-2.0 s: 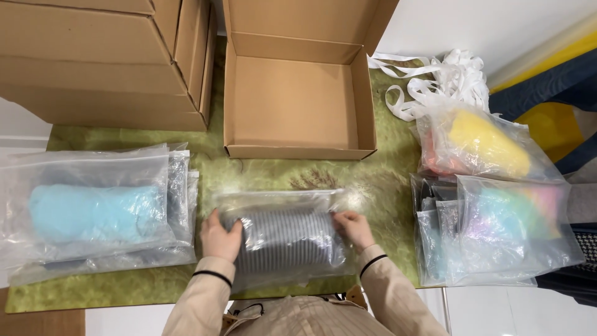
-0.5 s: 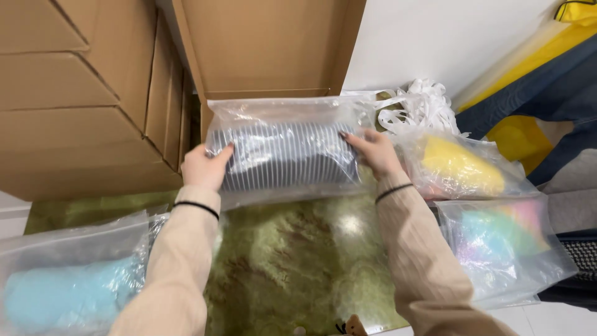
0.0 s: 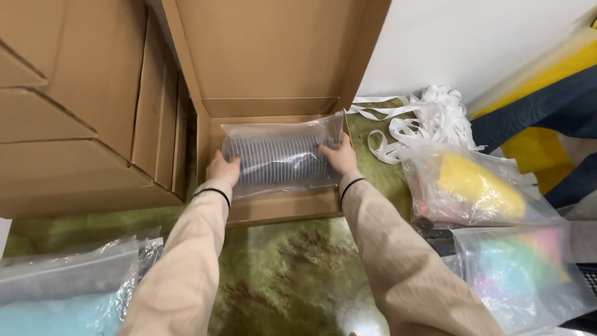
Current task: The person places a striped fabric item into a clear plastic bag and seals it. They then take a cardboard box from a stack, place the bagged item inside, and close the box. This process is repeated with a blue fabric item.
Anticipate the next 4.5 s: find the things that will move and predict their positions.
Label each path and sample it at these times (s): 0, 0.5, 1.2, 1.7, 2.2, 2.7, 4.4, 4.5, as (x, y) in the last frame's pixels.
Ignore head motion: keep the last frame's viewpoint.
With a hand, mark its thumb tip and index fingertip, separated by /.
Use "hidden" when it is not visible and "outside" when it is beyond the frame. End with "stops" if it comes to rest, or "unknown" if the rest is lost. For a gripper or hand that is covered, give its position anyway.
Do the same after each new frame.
brown cardboard mailer box: (272, 149) (272, 149) (272, 149) (284, 124) (286, 140) (285, 185) (287, 204) (293, 211)
left hand: (238, 159)/(220, 155) (261, 165)/(248, 142) (221, 15)/outside (178, 8)/(173, 19) (185, 94)/(180, 96) (180, 251)/(179, 213) (103, 223)/(127, 180) (122, 210)/(138, 176)
right hand: (316, 147)/(338, 133) (312, 159)/(324, 139) (396, 8)/(435, 2) (384, 14)/(378, 23) (391, 95)/(388, 100) (395, 232)/(394, 195) (437, 193)/(410, 178) (422, 179)/(413, 166)

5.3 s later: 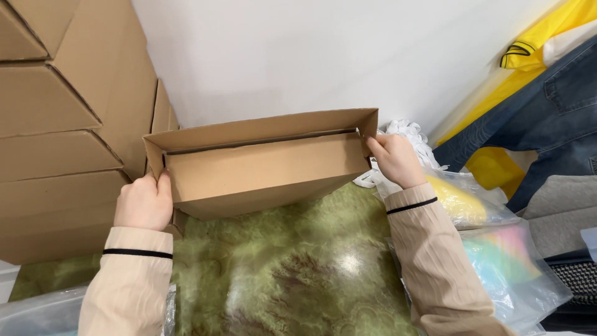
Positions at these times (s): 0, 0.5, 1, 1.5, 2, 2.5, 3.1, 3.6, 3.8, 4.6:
brown cardboard mailer box: (266, 177) (262, 172) (260, 167) (264, 166) (273, 211) (262, 209) (249, 191) (244, 169) (246, 172) (249, 178)
left hand: (167, 174)/(161, 187) (166, 174)/(147, 145) (187, 158)/(167, 140) (218, 132)/(203, 119) (209, 217)/(189, 193) (221, 260)/(207, 240) (247, 243)/(228, 220) (242, 213)/(224, 196) (242, 217)/(225, 198) (246, 267)/(231, 243)
right hand: (370, 140)/(369, 153) (358, 140)/(357, 111) (332, 125)/(327, 115) (281, 123)/(287, 110) (334, 189)/(359, 159) (321, 246)/(343, 208) (305, 229)/(315, 200) (296, 205)/(306, 178) (295, 205)/(307, 180) (281, 257)/(293, 235)

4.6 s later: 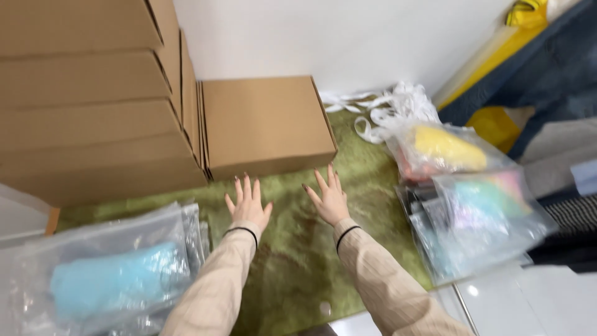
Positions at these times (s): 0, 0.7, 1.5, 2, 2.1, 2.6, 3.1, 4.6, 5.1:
left hand: (272, 205)/(257, 184) (265, 301)/(248, 269) outside unknown
right hand: (306, 191)/(315, 174) (312, 294)/(320, 264) (104, 304)/(142, 242) unknown

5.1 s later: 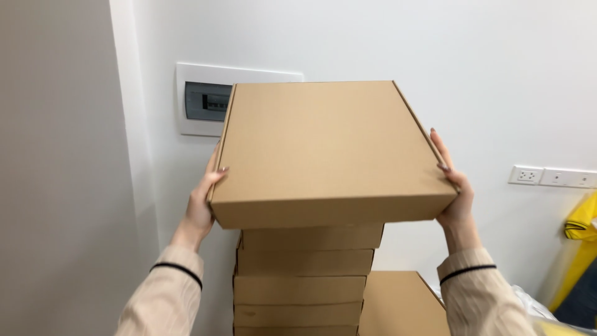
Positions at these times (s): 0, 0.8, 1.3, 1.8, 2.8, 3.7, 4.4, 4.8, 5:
brown cardboard mailer box: (326, 151) (321, 323) outside outside outside outside outside outside outside
left hand: (227, 171)/(225, 138) outside outside outside outside outside outside outside outside
right hand: (444, 163)/(438, 132) outside/(488, 324) outside outside outside outside outside outside outside

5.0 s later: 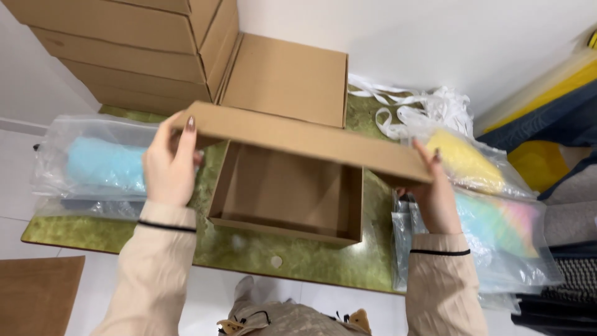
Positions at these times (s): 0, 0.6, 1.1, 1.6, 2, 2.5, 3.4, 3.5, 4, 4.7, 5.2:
brown cardboard mailer box: (289, 182) (295, 162) (301, 167) stops
blue fabric in clear plastic bag: (107, 164) (107, 164) (107, 164) (107, 164) (107, 164) (107, 164) (116, 170) (111, 169) (125, 174) (108, 169) (198, 176)
left hand: (197, 125)/(186, 114) (247, 81)/(221, 53) (242, 190)/(223, 165) (235, 207)/(215, 185) (209, 224)/(195, 208) (64, 212)/(44, 214) (63, 171)/(58, 186) (61, 168)/(54, 181) (71, 163)/(72, 179) (70, 162)/(61, 168) (153, 164)/(134, 169)
right hand: (435, 155)/(415, 142) (403, 57)/(440, 32) (360, 101)/(399, 82) (307, 168)/(318, 150) (267, 212)/(265, 204) (203, 199)/(207, 185) (140, 158)/(175, 171) (131, 155)/(170, 169) (157, 155)/(181, 172) (134, 158)/(159, 163) (229, 174)/(250, 172)

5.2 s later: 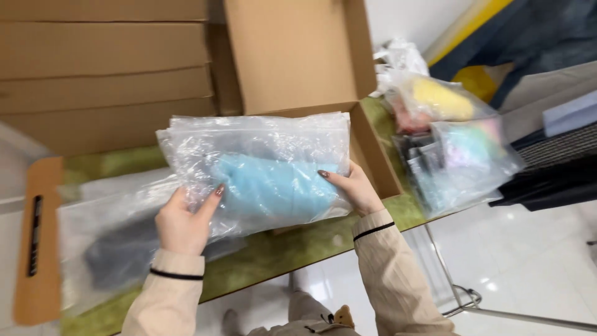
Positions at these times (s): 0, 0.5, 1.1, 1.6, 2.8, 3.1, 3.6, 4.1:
brown cardboard mailer box: (312, 112) (312, 112) (312, 112) (323, 123) (338, 145) (364, 157) (376, 184) (361, 193)
blue fabric in clear plastic bag: (275, 187) (334, 161) (326, 173) (326, 173) (326, 173) (326, 173) hidden hidden
left hand: (221, 193)/(201, 207) (304, 173)/(289, 174) (283, 136)/(274, 128) (256, 73)/(224, 64) (254, 139)/(249, 147) (281, 183)/(254, 168) (283, 266)/(291, 221) (306, 237)/(292, 214)
right hand: (313, 173)/(320, 165) (365, 150)/(365, 142) (375, 130)/(379, 113) (359, 66)/(367, 59) (390, 116)/(389, 109) (417, 145)/(420, 127) (443, 210)/(435, 182) (396, 220)/(404, 189)

